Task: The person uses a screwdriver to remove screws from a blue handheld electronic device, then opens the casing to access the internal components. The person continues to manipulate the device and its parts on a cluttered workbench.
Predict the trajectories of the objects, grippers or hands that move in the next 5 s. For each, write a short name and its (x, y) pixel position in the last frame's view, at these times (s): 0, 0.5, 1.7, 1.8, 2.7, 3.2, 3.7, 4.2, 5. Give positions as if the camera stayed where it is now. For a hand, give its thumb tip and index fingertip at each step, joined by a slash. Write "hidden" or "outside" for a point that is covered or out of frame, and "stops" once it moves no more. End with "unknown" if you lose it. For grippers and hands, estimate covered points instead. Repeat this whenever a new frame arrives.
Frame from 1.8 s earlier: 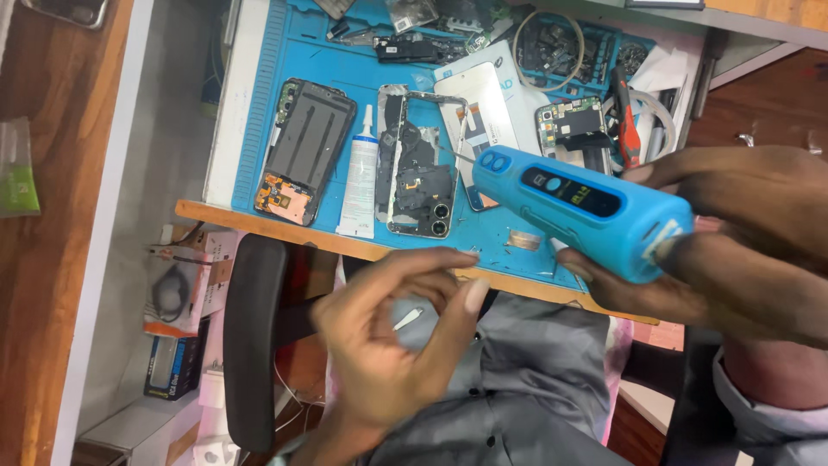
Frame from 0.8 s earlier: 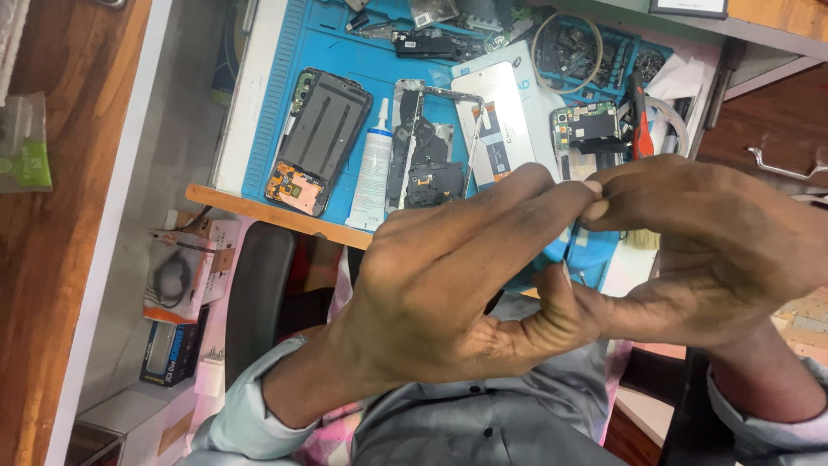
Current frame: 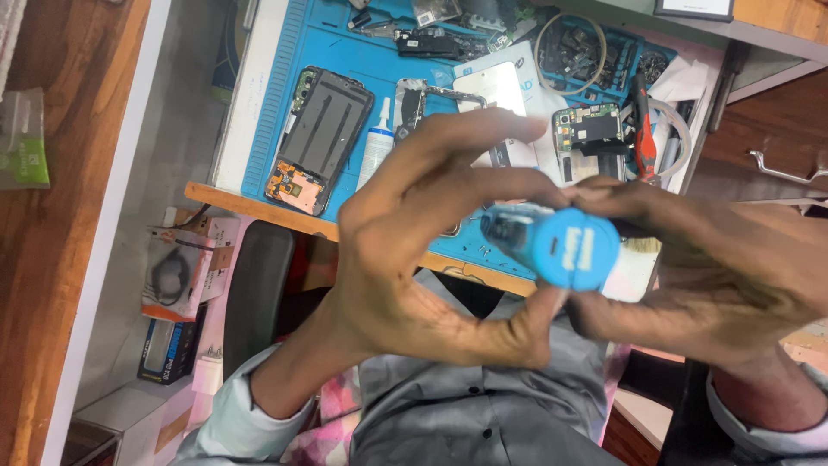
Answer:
blue handheld electronic tool with metal tip: (550, 242) (559, 275) (543, 309) (539, 311) (529, 299) (529, 252) (545, 192) (544, 194) (557, 169)
left hand: (558, 286)/(551, 189) (580, 291)/(582, 223) (543, 367)/(576, 300) (542, 364)/(564, 307) (525, 347)/(558, 293) (539, 285)/(562, 235) (557, 216)/(572, 179) (550, 223)/(564, 185) (544, 232)/(528, 138)
right hand: (571, 255)/(605, 190) (562, 307)/(591, 225) (546, 312)/(568, 229) (545, 306)/(565, 227) (531, 309)/(553, 231) (550, 258)/(557, 176) (564, 205)/(574, 126) (551, 208)/(559, 135) (572, 160)/(574, 95)

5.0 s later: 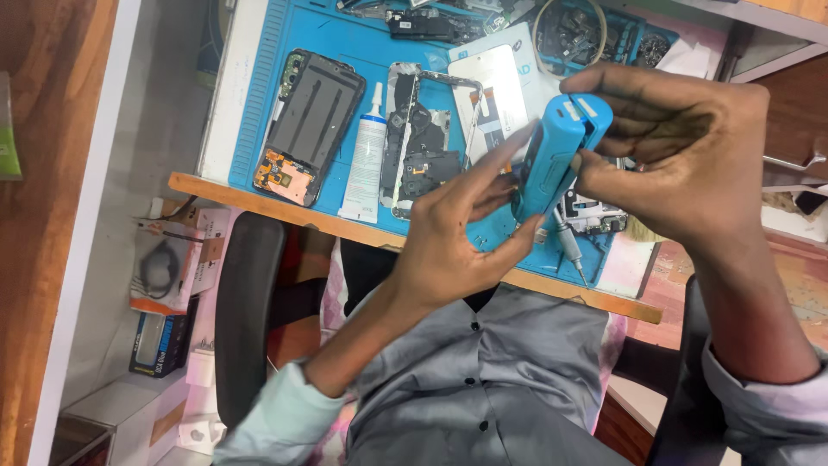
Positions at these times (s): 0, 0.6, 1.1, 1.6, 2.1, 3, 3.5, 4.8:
blue handheld electronic tool with metal tip: (555, 158) (555, 153) (555, 157) (543, 153) (494, 131) (475, 126) (478, 125) (488, 109)
left hand: (541, 223)/(524, 126) (543, 216)/(518, 137) (535, 222)/(517, 138) (539, 176)/(543, 93) (473, 140)/(449, 51) (428, 112)/(463, 99) (487, 126)/(432, 46) (502, 112)/(463, 23)
right hand: (571, 148)/(574, 79) (566, 141)/(575, 71) (563, 154)/(573, 80) (545, 145)/(552, 77) (607, 97)/(598, 46) (565, 142)/(553, 107) (530, 171)/(514, 136) (521, 171)/(526, 172)

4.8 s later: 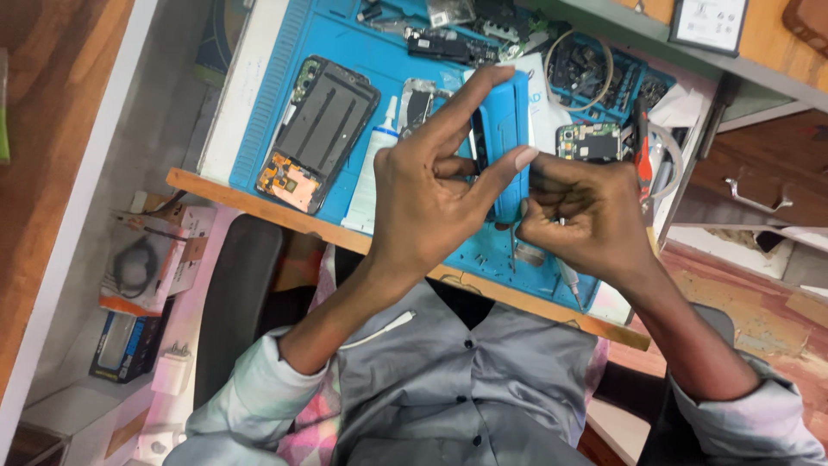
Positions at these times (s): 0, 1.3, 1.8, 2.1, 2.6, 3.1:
blue handheld electronic tool with metal tip: (506, 145) (519, 164) (519, 159) (531, 166) (597, 224) (595, 243)
left hand: (525, 153)/(497, 67) (547, 181)/(528, 95) (540, 182)/(519, 100) (548, 200)/(539, 123) (579, 275)/(618, 211) (563, 276)/(596, 226)
right hand: (527, 205)/(532, 206) (537, 217)/(532, 159) (536, 215)/(522, 153) (542, 213)/(548, 152) (600, 256)/(619, 164) (600, 262)/(626, 178)

